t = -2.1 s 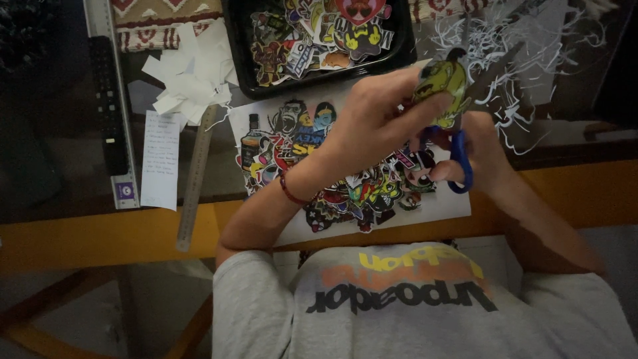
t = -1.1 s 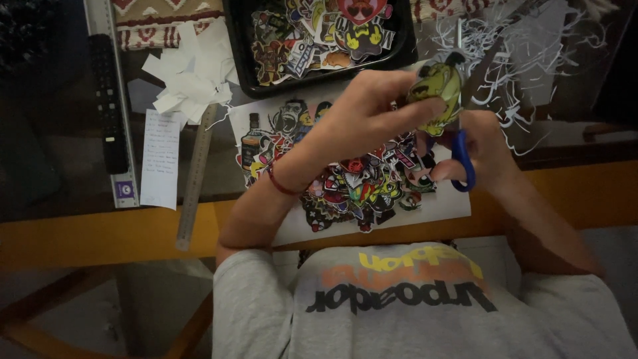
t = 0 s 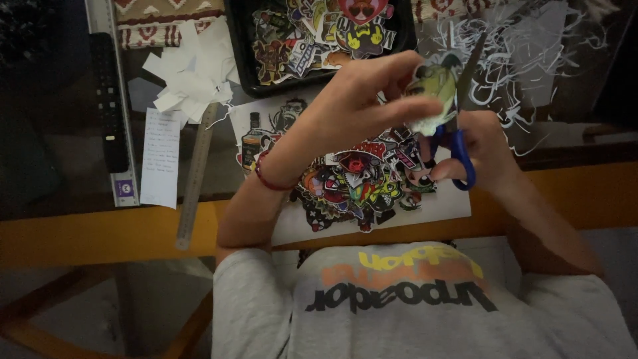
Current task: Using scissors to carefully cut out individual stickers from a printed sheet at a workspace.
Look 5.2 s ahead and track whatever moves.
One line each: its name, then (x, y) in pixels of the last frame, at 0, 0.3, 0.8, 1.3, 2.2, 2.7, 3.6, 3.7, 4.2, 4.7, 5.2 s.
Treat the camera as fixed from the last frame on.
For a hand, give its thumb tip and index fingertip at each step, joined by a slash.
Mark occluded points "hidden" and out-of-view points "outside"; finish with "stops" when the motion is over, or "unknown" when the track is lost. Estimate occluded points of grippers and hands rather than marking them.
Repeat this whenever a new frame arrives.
blue-handled scissors: (454, 118) (447, 120) (446, 121) (442, 124) (452, 116) (457, 113) (455, 113) (454, 112) (456, 110) stops
green Hulk sticker: (433, 96) (424, 104) (419, 108) (411, 114) (430, 125) (441, 125) (443, 125) (451, 125) (492, 123) (502, 113) (499, 102)
left hand: (436, 113)/(398, 102) (427, 80)/(414, 91) (425, 83)/(409, 92) (423, 91)/(398, 104) (433, 102)/(410, 115) (438, 104)/(420, 116) (437, 89)/(431, 100) (437, 93)/(432, 100) (447, 107)/(436, 117) (449, 101)/(444, 106) (450, 104)/(443, 108)
right hand: (432, 175)/(427, 154) (427, 177)/(421, 153) (427, 178)/(423, 155) (427, 185)/(418, 159) (433, 182)/(419, 146) (436, 183)/(419, 140) (423, 165)/(416, 141) (426, 160)/(418, 141) (428, 159)/(422, 148) (429, 156)/(426, 142) (425, 156)/(441, 157)

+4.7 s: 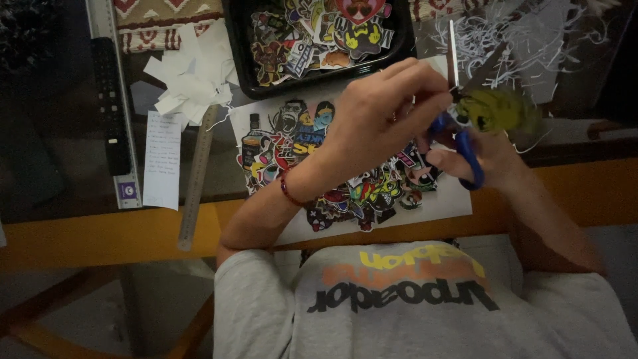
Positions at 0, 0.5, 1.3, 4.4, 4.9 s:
blue-handled scissors: (456, 105) (458, 106) (551, 61) (588, 95) (586, 102)
green Hulk sticker: (498, 110) (495, 98) (484, 97) (434, 123) (431, 123)
left hand: (446, 98)/(441, 104) (447, 102)/(440, 106) (438, 93)/(426, 100) (442, 91)/(436, 95) (436, 94)/(444, 91)
right hand: (428, 155)/(425, 140) (425, 154)/(442, 155) (515, 86)/(505, 76) (620, 72)/(588, 82) (558, 92)/(553, 96)

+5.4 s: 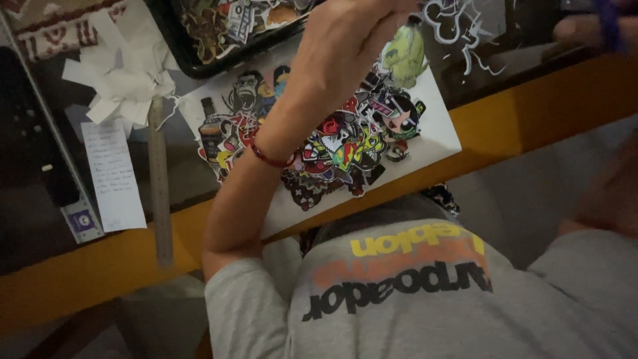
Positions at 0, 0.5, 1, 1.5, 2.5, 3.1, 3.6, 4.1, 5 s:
blue-handled scissors: (514, 12) (473, 9) outside (476, 47) (442, 78) (447, 81) (451, 79) (450, 77) (449, 72)
green Hulk sticker: (405, 54) (416, 71) (418, 42) (418, 45) (418, 71) (423, 75) (434, 84) (443, 83) (470, 80)
left hand: (401, 13)/(406, 14) (421, 31)/(415, 28) (420, 33)/(410, 38) (417, 36)/(427, 23) (421, 55)/(399, 74) (426, 59)/(403, 75) (434, 52)/(428, 54) (433, 53)/(431, 62) (438, 61)/(420, 73)

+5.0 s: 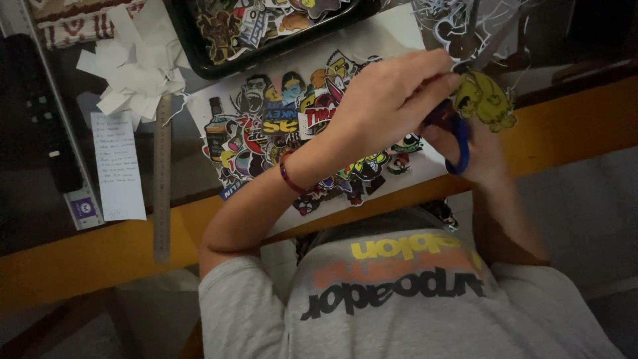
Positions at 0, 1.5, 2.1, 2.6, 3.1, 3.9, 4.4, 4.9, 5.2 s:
blue-handled scissors: (462, 88) (504, 7) (428, 76) (430, 78) (433, 74) (434, 84) (436, 86) (435, 93) (435, 95)
green Hulk sticker: (482, 99) (410, 58) (397, 57) (403, 58) (407, 59) (400, 64) (402, 61) (395, 45) (398, 55)
left hand: (452, 78)/(433, 88) (410, 48)/(395, 63) (392, 49)/(375, 64) (398, 53)/(394, 55) (402, 54)/(395, 58) (398, 58)/(386, 65) (397, 58)/(383, 63) (396, 53)/(391, 49) (399, 63)/(393, 58)
right hand: (423, 128)/(435, 82) (452, 27)/(457, 30) (409, 139)/(400, 110) (410, 139)/(401, 108) (413, 137)/(406, 114) (412, 146)/(408, 126) (414, 147)/(410, 130) (412, 150)/(408, 132) (410, 152)/(400, 120)

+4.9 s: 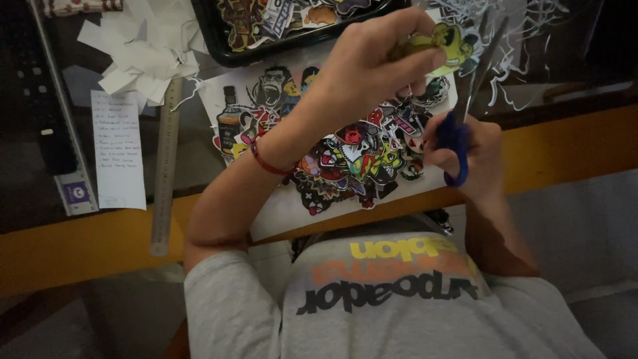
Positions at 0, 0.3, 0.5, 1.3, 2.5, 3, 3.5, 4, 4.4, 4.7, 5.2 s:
blue-handled scissors: (463, 102) (464, 104) (465, 104) (449, 112) (451, 110) (453, 110) (453, 111) (451, 110) (447, 112) (447, 112) (470, 110)
green Hulk sticker: (439, 50) (442, 61) (443, 60) (439, 51) (441, 51) (445, 52) (444, 53) (441, 51) (437, 50) (436, 50) (461, 69)
left hand: (440, 59)/(433, 54) (443, 69)/(435, 63) (442, 68)/(433, 66) (432, 55)/(436, 19) (436, 57)/(445, 3) (436, 60)/(440, 19) (437, 59)/(440, 18) (435, 59)/(440, 20) (436, 58)/(444, 12) (436, 57)/(444, 17) (450, 81)/(445, 66)
right hand: (436, 158)/(427, 139) (435, 160)/(421, 126) (438, 161)/(422, 133) (434, 179)/(414, 145) (437, 175)/(407, 136) (440, 176)/(408, 136) (439, 177)/(409, 137) (437, 177)/(418, 144) (430, 179)/(417, 149) (431, 175)/(420, 150) (451, 177)/(421, 134)

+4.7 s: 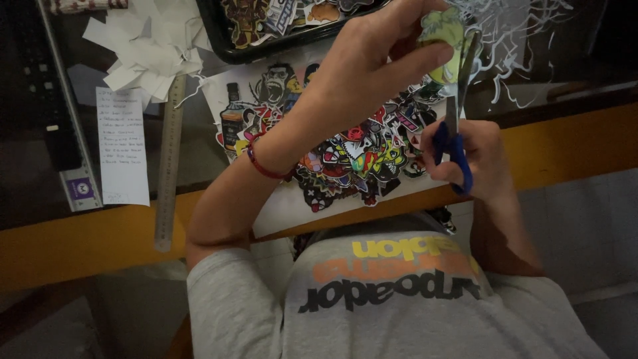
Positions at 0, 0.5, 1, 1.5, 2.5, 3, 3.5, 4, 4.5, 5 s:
blue-handled scissors: (452, 110) (475, 107) (500, 112) (498, 112) (503, 113) (486, 118) (480, 116) (549, 78) (527, 75) (455, 106)
green Hulk sticker: (442, 47) (466, 66) (496, 91) (498, 105) (494, 104) (486, 115) (483, 108) (457, 98) (468, 46) (449, 41)
left hand: (442, 54)/(450, 14) (455, 78)/(450, 63) (474, 108)/(436, 135) (477, 140)/(451, 162) (479, 137)/(459, 168) (476, 143)/(435, 167) (473, 137)/(444, 164) (437, 116)/(422, 133) (461, 82)/(427, 87) (442, 63)/(409, 71)
right hand: (435, 173)/(424, 148) (456, 175)/(426, 132) (486, 182)/(437, 138) (481, 182)/(443, 133) (490, 182)/(443, 148) (461, 189)/(445, 137) (446, 181)/(448, 139) (493, 86)/(496, 78) (482, 73)/(488, 73) (420, 164)/(413, 120)

